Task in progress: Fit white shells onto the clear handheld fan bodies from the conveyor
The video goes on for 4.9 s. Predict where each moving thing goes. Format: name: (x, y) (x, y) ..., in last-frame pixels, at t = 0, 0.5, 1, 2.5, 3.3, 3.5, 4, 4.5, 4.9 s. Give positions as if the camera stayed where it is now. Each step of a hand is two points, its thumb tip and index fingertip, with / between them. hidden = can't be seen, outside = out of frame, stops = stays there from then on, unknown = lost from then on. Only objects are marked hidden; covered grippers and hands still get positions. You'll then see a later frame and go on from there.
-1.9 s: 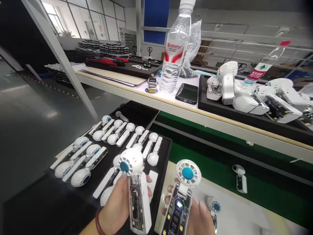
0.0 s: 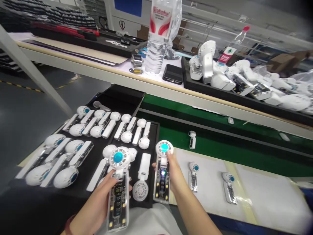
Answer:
clear and white handheld fan: (119, 189) (140, 177) (154, 169) (137, 164) (94, 153) (94, 150) (109, 153) stops
clear and white handheld fan: (163, 172) (184, 163) (188, 162) stops
clear and white handheld fan: (192, 140) (192, 140) (188, 133) (171, 147) (155, 134) stops
clear and white handheld fan: (142, 178) (142, 178) (142, 178) (142, 178) (142, 178) (142, 178) (144, 166) (139, 161) (137, 164)
right hand: (169, 150)/(163, 150) (184, 156)/(185, 157) (181, 135)/(182, 136) (168, 144)/(158, 141) (154, 132)/(156, 130) (151, 131)/(157, 128) (180, 165)/(184, 159) (196, 177)/(202, 175) (173, 172)/(179, 166)

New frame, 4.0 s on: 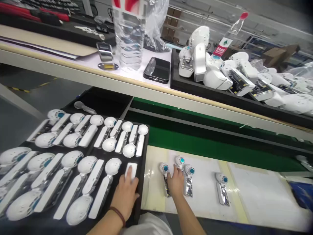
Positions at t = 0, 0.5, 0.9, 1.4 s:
clear and white handheld fan: (166, 179) (166, 179) (163, 179) (153, 195)
clear and white handheld fan: (130, 178) (122, 174) (120, 179) (120, 183)
left hand: (132, 190)/(136, 182) (123, 185)/(127, 174) (119, 187)/(124, 175) (141, 179)/(138, 161)
right hand: (171, 172)/(175, 165) (188, 182)/(195, 179) (164, 179)/(171, 171) (149, 196)/(151, 176)

